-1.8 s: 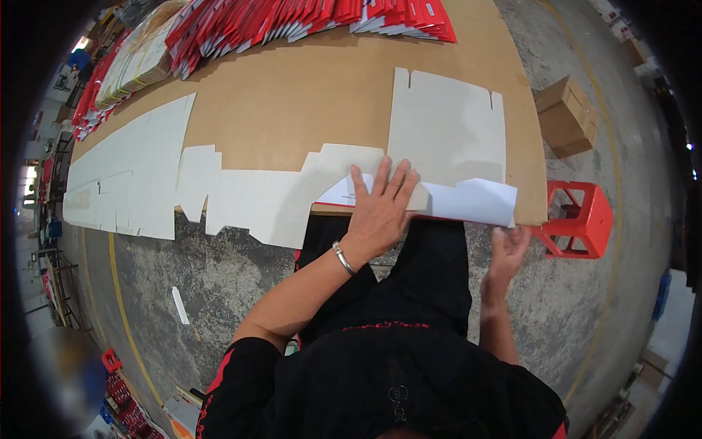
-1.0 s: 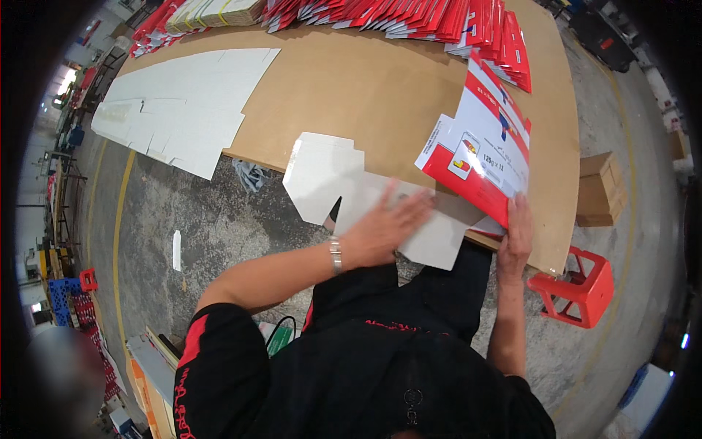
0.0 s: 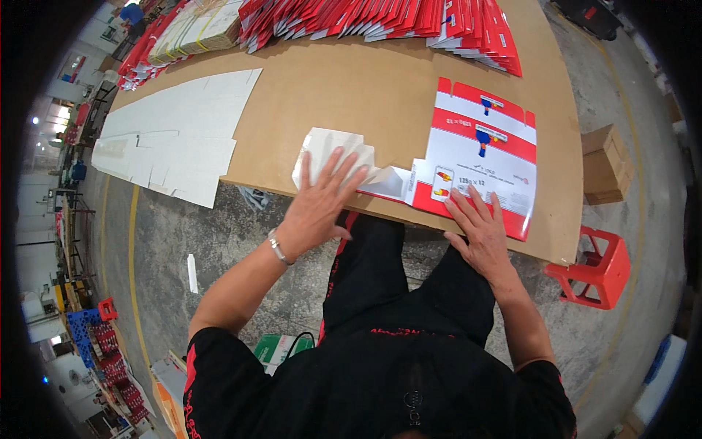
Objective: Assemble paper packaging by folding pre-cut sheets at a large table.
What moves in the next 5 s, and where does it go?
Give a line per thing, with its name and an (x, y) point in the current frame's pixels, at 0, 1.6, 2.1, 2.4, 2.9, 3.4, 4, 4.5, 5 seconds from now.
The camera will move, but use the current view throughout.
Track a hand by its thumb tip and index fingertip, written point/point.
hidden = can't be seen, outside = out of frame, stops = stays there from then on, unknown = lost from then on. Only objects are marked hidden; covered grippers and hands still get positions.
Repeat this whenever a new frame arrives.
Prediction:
red and white carton sheet: (466, 170) (475, 170) (484, 175) (518, 151) (519, 108) (555, 107) (503, 37) stops
red and white carton sheet: (170, 134) (170, 134) (170, 134) (170, 134) (170, 134) (170, 134) (168, 132) (350, 162) (403, 173)
left hand: (350, 227)/(364, 171) (398, 206)/(410, 173) (436, 182)/(416, 140) (396, 223)/(405, 174) (354, 199)/(363, 159) (231, 219)/(200, 174) (197, 190)/(196, 180) (363, 272)/(365, 216) (323, 198)/(345, 169)
right hand: (447, 236)/(449, 201) (460, 233)/(439, 209) (458, 280)/(470, 255) (562, 251)/(558, 242) (572, 167)/(565, 170) (597, 155)/(602, 141) (528, 102)/(529, 91) (463, 215)/(458, 212) (484, 237)/(477, 219)

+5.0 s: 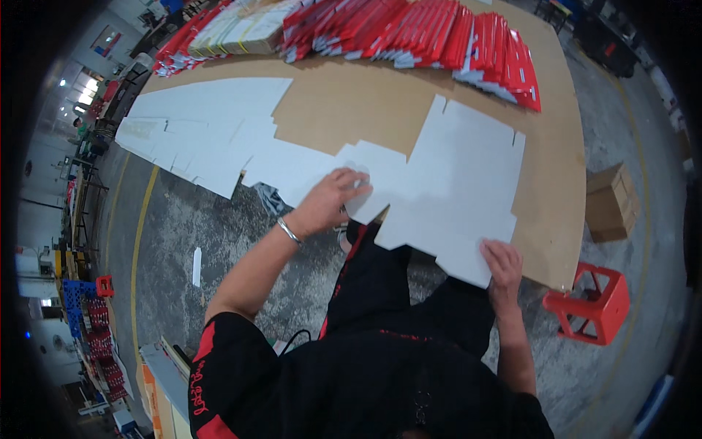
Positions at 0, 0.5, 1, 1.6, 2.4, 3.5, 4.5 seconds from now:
red and white carton sheet: (422, 198) (448, 212) (460, 206) (508, 244) (492, 210) (480, 202) (485, 202)
left hand: (345, 212)/(369, 188) (399, 205)/(398, 195) (450, 220)/(452, 203) (468, 295)/(494, 249) (385, 216)/(386, 210) (379, 168)/(370, 157) (414, 229)/(428, 197)
right hand: (490, 265)/(485, 247) (516, 288)/(523, 273) (531, 271)/(564, 264) (532, 279)/(532, 273) (532, 258)/(530, 227) (451, 262)/(457, 232) unknown

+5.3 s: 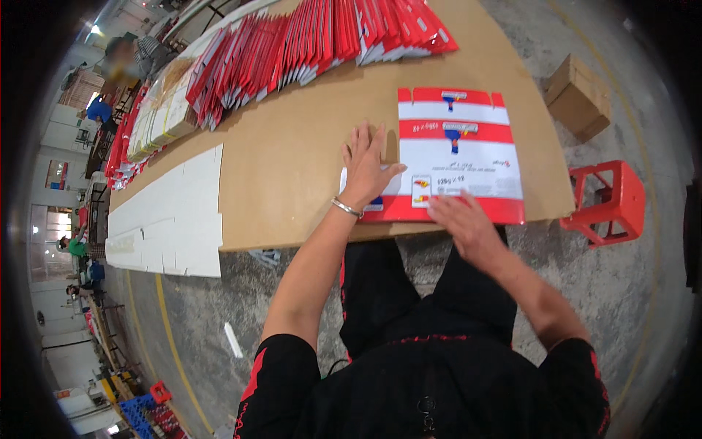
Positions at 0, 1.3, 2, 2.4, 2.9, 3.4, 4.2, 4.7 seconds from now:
red and white carton sheet: (452, 162) (447, 30) hidden hidden hidden hidden hidden hidden
red and white carton sheet: (170, 222) (170, 222) (170, 222) (170, 222) (170, 222) (171, 226) (317, 191) (384, 194)
row of folded red cartons: (307, 44) (312, 43) (255, 61) (259, 61) (249, 60) stops
left hand: (403, 169)/(380, 130) (350, 19)/(318, 12) (262, 74)/(247, 52) (269, 74)/(245, 59) (246, 196)/(213, 178) (213, 256)/(213, 256) (320, 266)/(283, 215) (317, 243)/(320, 216)
right hand: (458, 231)/(436, 214) (420, 2)/(431, 8) (308, 34)/(329, 26) (292, 48)/(320, 23) (347, 57)/(351, 39) (422, 116)/(415, 93) (401, 245)/(376, 233) (498, 214)/(483, 212)

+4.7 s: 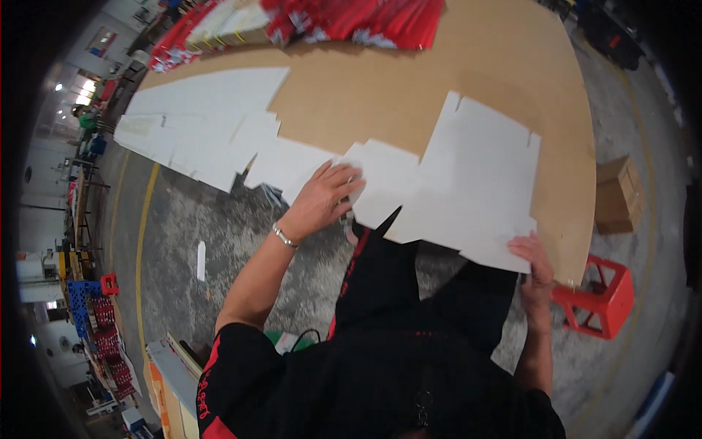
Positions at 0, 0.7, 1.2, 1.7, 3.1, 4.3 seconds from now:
red and white carton sheet: (433, 192) (453, 183) (468, 201) (494, 209) (452, 172) (460, 174)
left hand: (344, 207)/(360, 183) (441, 227)/(446, 212) (479, 274)/(493, 223) (470, 270)/(489, 217) (468, 260)/(472, 243) (466, 256)/(470, 245)
right hand: (519, 257)/(509, 250) (526, 259)/(549, 241) (491, 270)/(497, 257) (515, 252)/(515, 245) (493, 237)/(494, 211) (493, 239)/(493, 213)

